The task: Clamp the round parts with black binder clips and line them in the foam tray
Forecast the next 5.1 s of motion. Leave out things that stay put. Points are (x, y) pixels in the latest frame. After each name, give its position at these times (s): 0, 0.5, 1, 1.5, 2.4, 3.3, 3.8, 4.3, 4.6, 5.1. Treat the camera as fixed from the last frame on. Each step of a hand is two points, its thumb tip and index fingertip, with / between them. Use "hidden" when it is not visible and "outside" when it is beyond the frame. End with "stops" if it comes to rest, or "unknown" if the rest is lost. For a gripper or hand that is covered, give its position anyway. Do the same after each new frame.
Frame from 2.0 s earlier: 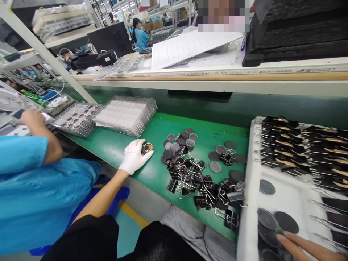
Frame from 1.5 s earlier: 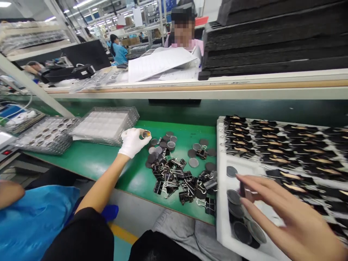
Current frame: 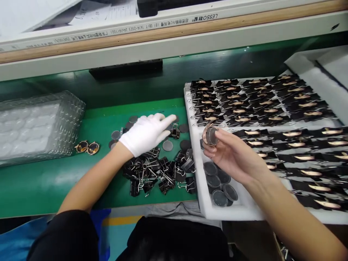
rose-gold watch case: (209, 136) (197, 144) (199, 155) (212, 139) (210, 141) (195, 158) (200, 164) (203, 165) (204, 164) (218, 161)
dark round pad: (213, 136) (198, 148) (201, 158) (212, 145) (213, 140) (197, 160) (200, 167) (203, 168) (205, 167) (218, 164)
black binder clip: (175, 133) (184, 133) (192, 145) (187, 143) (202, 144) hidden hidden hidden hidden (231, 158)
black binder clip: hidden hidden hidden hidden (185, 159) (185, 141) (189, 149) (189, 152) (189, 152) (197, 165)
left hand: (169, 131)/(171, 119) (176, 130)/(173, 132) (188, 162)/(172, 150) (185, 156)/(161, 156) (183, 151)/(164, 156) (177, 140)/(162, 149) (183, 165)/(158, 159) (188, 168)/(164, 165) (184, 164)/(161, 163) (190, 176)/(166, 174)
right hand: (211, 132)/(211, 136) (198, 145)/(197, 143) (197, 156)/(200, 151) (211, 144)/(211, 140) (212, 134)/(209, 133) (194, 160)/(190, 154) (195, 167)/(191, 161) (196, 170)/(191, 165) (201, 166)/(197, 162) (215, 167)/(209, 162)

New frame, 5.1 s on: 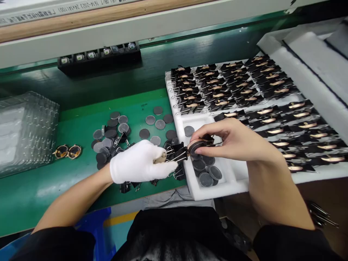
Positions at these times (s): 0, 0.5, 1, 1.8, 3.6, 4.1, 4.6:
rose-gold watch case: (197, 146) (194, 147) (187, 146) (265, 161) hidden hidden hidden
rose-gold watch case: (75, 152) (75, 152) (75, 152) (75, 152) (75, 152) (81, 157) (71, 141)
dark round pad: (197, 149) (195, 151) (187, 151) hidden hidden hidden hidden
dark round pad: hidden hidden hidden hidden hidden (210, 169) (195, 158)
black binder clip: (208, 141) (205, 144) (201, 148) (285, 166) hidden hidden hidden
black binder clip: (180, 152) (182, 153) (176, 147) (246, 162) hidden hidden hidden
left hand: (174, 164)/(150, 166) (176, 165)/(155, 167) (177, 148)/(163, 158) (172, 164)/(177, 155) (71, 163)/(61, 153) (90, 160)/(81, 155) (68, 135)/(78, 133)
right hand: (195, 151)/(190, 148) (191, 153)/(186, 150) (194, 163)/(191, 120) (269, 159)/(261, 158) unknown

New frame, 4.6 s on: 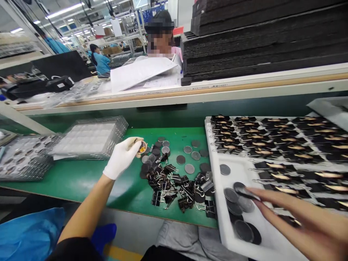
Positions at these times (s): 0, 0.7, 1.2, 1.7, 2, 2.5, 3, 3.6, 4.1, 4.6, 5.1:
rose-gold watch case: (141, 147) (205, 161) (225, 161) (208, 185) (208, 183) (206, 186) (209, 182) (226, 178) (206, 179) (210, 183) (220, 174)
dark round pad: (231, 196) (205, 162) (226, 161) (210, 188) (209, 186) (207, 189) (209, 185) (229, 180) (207, 181) (211, 186) (222, 177)
black binder clip: hidden hidden hidden (196, 167) (190, 162) (196, 154) (203, 158) (202, 154) (193, 136) (202, 151) (212, 169)
black binder clip: hidden hidden hidden (195, 176) (194, 171) (195, 169) (208, 167) (210, 173) (197, 167) hidden hidden
left hand: (143, 143)/(144, 143) (206, 163)/(211, 156) (195, 197)/(194, 187) (193, 166)/(188, 166) (188, 159)/(188, 158) (197, 152)/(192, 153) (202, 155)/(198, 151) (202, 153)/(199, 152) (189, 135)/(187, 135) (206, 169)/(204, 163) (210, 181)/(189, 172)

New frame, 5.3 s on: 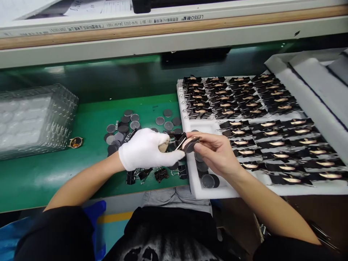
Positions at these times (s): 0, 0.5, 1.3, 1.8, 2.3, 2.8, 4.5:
rose-gold watch case: (191, 143) (198, 135) (194, 138) (201, 153) (202, 152) (211, 130) (213, 132)
dark round pad: (191, 146) (199, 136) (195, 140) (199, 152) (207, 140) (214, 128) (212, 135)
black binder clip: (181, 141) (186, 142) (186, 141) (185, 151) (186, 153) (211, 143) hidden
left hand: (179, 151)/(156, 149) (185, 152)/(161, 153) (185, 151)/(163, 155) (183, 137)/(176, 164) (187, 145)/(179, 168) (140, 134)/(128, 134) unknown
right hand: (194, 144)/(191, 136) (199, 136)/(196, 134) (194, 139)/(189, 134) (199, 152)/(198, 151) (192, 156)/(195, 144) (213, 127)/(208, 134) (205, 137)/(214, 128)

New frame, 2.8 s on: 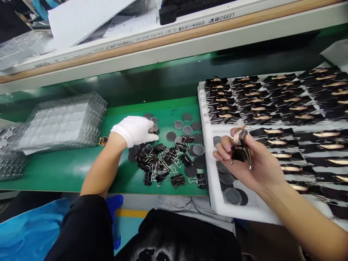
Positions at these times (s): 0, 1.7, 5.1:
rose-gold watch case: (103, 141) (103, 141) (113, 139)
dark round pad: (244, 136) (241, 144) hidden
right hand: (243, 134)/(235, 141) (232, 145)/(243, 135) (200, 178)/(198, 161)

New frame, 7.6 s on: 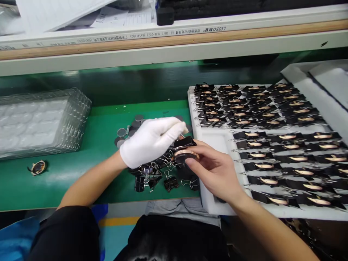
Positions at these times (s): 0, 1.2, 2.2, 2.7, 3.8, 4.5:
rose-gold watch case: (186, 154) (195, 139) (214, 134) (191, 151) (182, 152) (189, 144)
dark round pad: (186, 159) (193, 141) (217, 133) (189, 153) (181, 154) (190, 145)
black binder clip: (185, 143) (182, 127) (212, 144) hidden hidden (188, 156)
black binder clip: hidden hidden (181, 143) (195, 140) (178, 140) (190, 133)
left hand: (183, 126)/(185, 134) (183, 98)/(166, 118) (177, 147)/(168, 146) (199, 128)/(189, 131) (192, 103)/(168, 128) (192, 101)/(186, 113)
right hand: (185, 157)/(181, 152) (191, 146)/(194, 135) (220, 126)/(211, 132) (184, 155)/(179, 149) (179, 156)/(177, 158) (190, 148)/(182, 147)

